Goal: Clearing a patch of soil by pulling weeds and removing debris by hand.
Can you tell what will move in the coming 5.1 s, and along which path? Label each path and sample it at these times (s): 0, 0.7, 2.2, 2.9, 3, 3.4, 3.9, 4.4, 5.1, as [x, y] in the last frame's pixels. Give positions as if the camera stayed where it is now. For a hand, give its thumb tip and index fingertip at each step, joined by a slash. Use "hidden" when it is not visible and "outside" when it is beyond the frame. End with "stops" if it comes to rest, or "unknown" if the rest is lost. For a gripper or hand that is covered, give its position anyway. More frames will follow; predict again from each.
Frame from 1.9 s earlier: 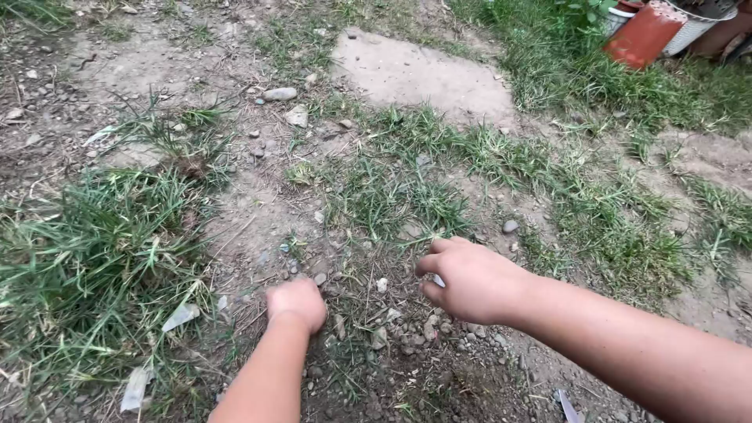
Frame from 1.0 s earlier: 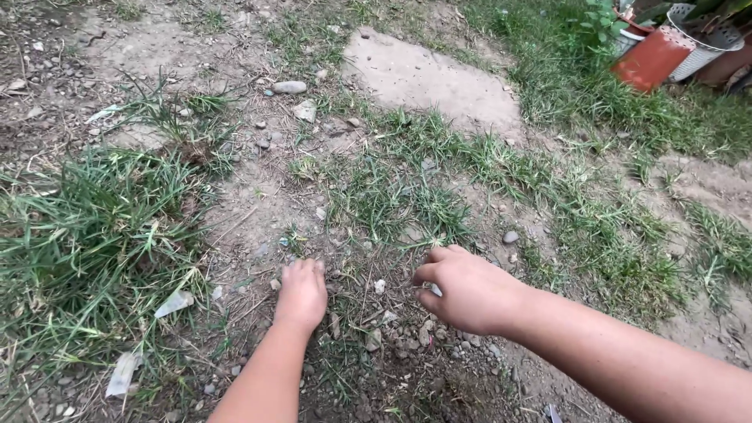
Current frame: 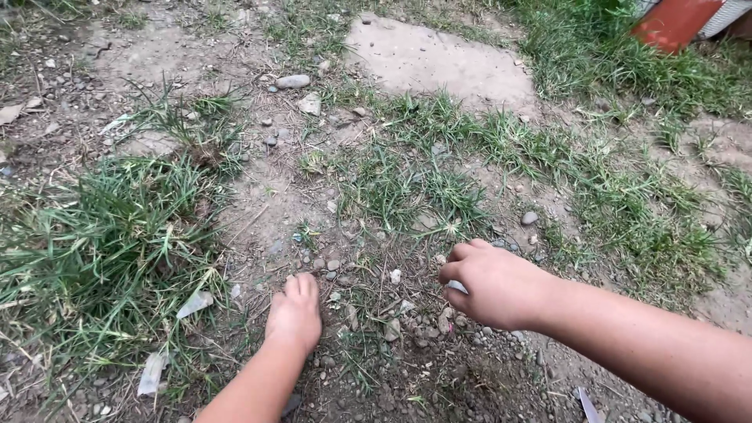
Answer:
bunch of thin grass and dry stems: [361, 345] [361, 345] [361, 345] [361, 345] [361, 345] [361, 345] [361, 345] [349, 356] [337, 351]
left hand: [314, 305]/[308, 277] [300, 318]/[291, 308] [223, 275]/[270, 261] [339, 368]/[351, 302] [365, 362]/[358, 296] [352, 350]/[355, 336] [344, 371]/[337, 330] [333, 359]/[330, 355] [324, 361]/[322, 355]
right hand: [448, 296]/[441, 281] [451, 306]/[445, 293] [366, 289]/[384, 296] [394, 295]/[400, 303] [401, 292]/[406, 298] [390, 309]/[394, 305] [354, 347]/[365, 299] [345, 382]/[364, 357] [343, 356]/[354, 357]

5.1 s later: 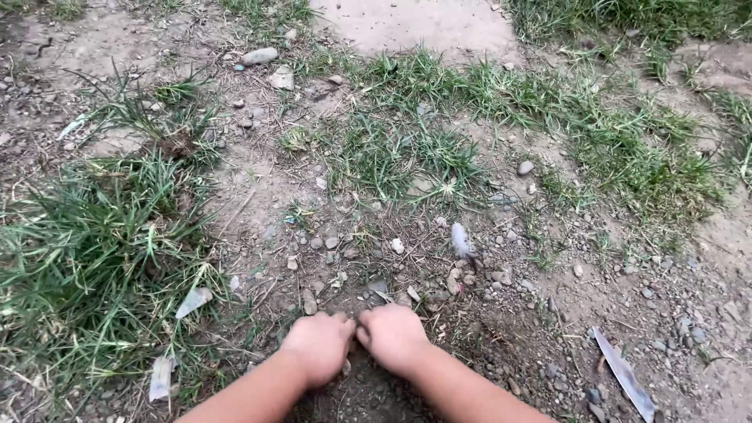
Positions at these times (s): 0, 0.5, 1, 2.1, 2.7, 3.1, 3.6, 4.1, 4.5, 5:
bunch of thin grass and dry stems: [355, 330] [374, 297] [390, 306] [384, 236] [167, 222] hidden hidden hidden hidden hidden
left hand: [344, 343]/[339, 337] [362, 297]/[349, 288] [378, 328]/[377, 322] [369, 238]/[367, 249] [142, 210]/[139, 200] [291, 210]/[335, 181] [486, 239]/[492, 223] [511, 256]/[512, 236] [513, 269]/[514, 243] [518, 280]/[516, 243]
right hand: [362, 335]/[373, 334] [373, 301]/[407, 283] [404, 319]/[409, 327] [397, 254]/[402, 252] [195, 241]/[206, 216] [458, 187]/[420, 167] [615, 261]/[597, 248] [572, 271]/[555, 245] [535, 278]/[531, 271] [538, 281]/[529, 270]

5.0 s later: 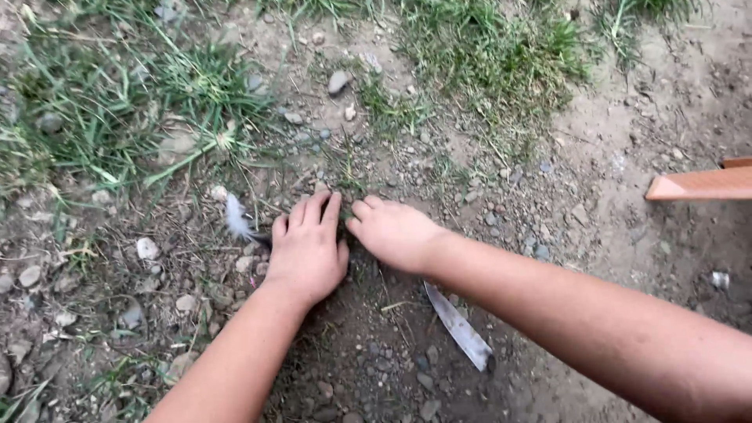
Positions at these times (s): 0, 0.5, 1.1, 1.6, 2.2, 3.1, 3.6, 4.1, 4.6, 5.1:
small tuft of grass: [347, 188] [347, 188] [347, 188] [366, 172] [358, 182] [357, 165] [350, 147] [351, 149] [324, 171] [407, 189]
left hand: [342, 245]/[334, 196] [351, 261]/[330, 205] [368, 202]/[376, 159] [348, 190]/[342, 176] [350, 188]/[341, 194] [364, 189]/[338, 145] [309, 119]/[335, 149] [306, 127]/[332, 151] [285, 140]/[299, 179] [397, 180]/[409, 199]
right hand: [368, 240]/[360, 226] [367, 228]/[369, 225] [410, 207]/[422, 207] [410, 206]/[400, 187] [453, 190]/[460, 191] [460, 187]/[471, 195] [436, 203]/[445, 204] [447, 206]/[459, 210] [487, 167]/[488, 169] [404, 205]/[406, 203]

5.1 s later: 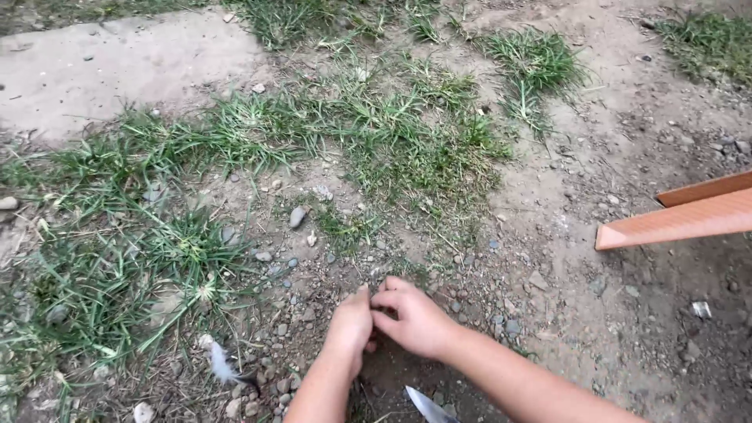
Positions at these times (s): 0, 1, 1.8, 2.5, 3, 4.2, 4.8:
kitchen knife with steel blade: [430, 408] hidden hidden [441, 415] [398, 395] [160, 295] [162, 287]
small tuft of grass: [371, 303] outside hidden hidden hidden hidden hidden
left hand: [366, 290]/[381, 304] outside [111, 357]/[133, 319] [233, 373]/[278, 326] [97, 293]/[111, 249] [147, 351]/[120, 302] [141, 311]/[116, 292]
right hand: [372, 318]/[375, 313] [5, 351]/[25, 345] [210, 320]/[217, 311] outside [420, 396]/[430, 405] [163, 292]/[197, 284] [168, 285]/[192, 276]

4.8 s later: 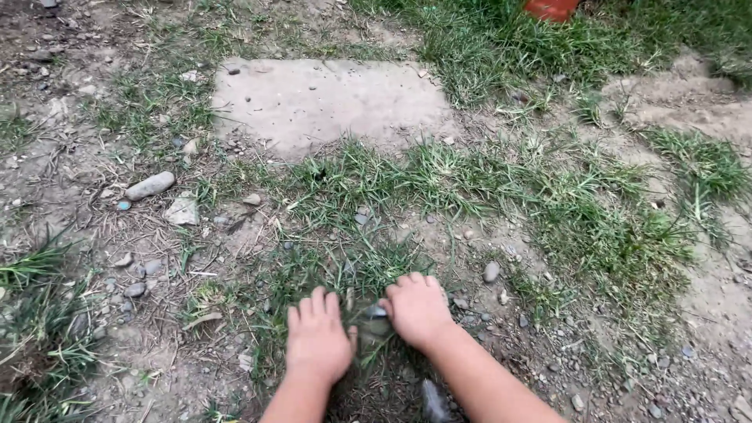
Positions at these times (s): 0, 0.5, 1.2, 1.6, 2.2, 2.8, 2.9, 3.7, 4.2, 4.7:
kitchen knife with steel blade: [394, 310] [425, 320] [446, 336] stops
handful of green weeds: [341, 311] [341, 311] [341, 311] [341, 311] [312, 329] [306, 332] [300, 322] [325, 321] [336, 344] [327, 381]
left hand: [353, 324]/[330, 299] [318, 279]/[329, 292] [284, 340]/[261, 311] [291, 347]/[268, 313] [291, 347]/[277, 315] [294, 338]/[279, 309] [293, 337]/[280, 308] [310, 350]/[295, 308] [307, 354]/[298, 305] [287, 394]/[267, 324]
right hand: [379, 306]/[393, 302] [417, 311]/[429, 310] [305, 332]/[311, 317] [307, 309]/[309, 325] [363, 294]/[355, 301] [300, 336]/[319, 329] [309, 349]/[315, 325] [334, 339]/[337, 335] [330, 366]/[335, 368] [343, 389]/[355, 392]

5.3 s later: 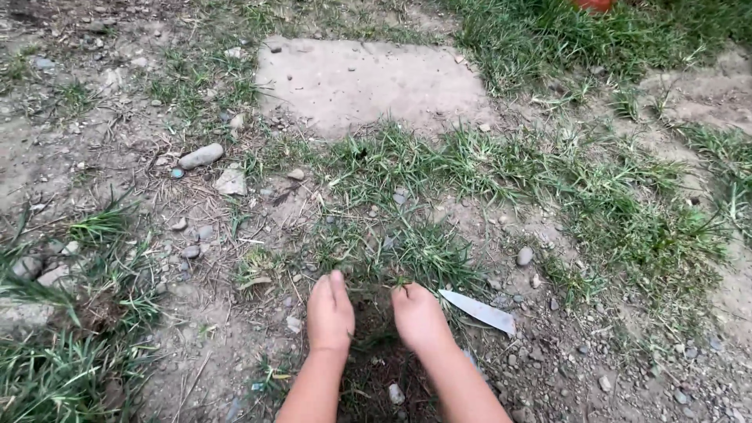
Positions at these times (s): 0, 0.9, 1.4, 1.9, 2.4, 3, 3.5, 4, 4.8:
handful of green weeds: [376, 303] [354, 330] [337, 350] [263, 317] hidden hidden hidden hidden hidden
grass clump with roots: [350, 249] [350, 249] [350, 249] [350, 249] [350, 249] [350, 249] [307, 253] [308, 256] [373, 252]
left hand: [338, 274]/[339, 289] [279, 282]/[306, 290] [261, 310]/[288, 315] [229, 302]/[243, 301] [7, 378]/outside [325, 274]/[306, 251] [313, 268]/[291, 252] [314, 276]/[294, 252] [323, 275]/[298, 251]
right hand: [397, 288]/[397, 297] [391, 313]/[389, 327] [350, 344]/[352, 356] [285, 311]/[298, 305] [249, 317]/[245, 292] [347, 293]/[375, 245] [314, 263]/[315, 255] [297, 228]/[308, 249] [398, 206]/[383, 224]

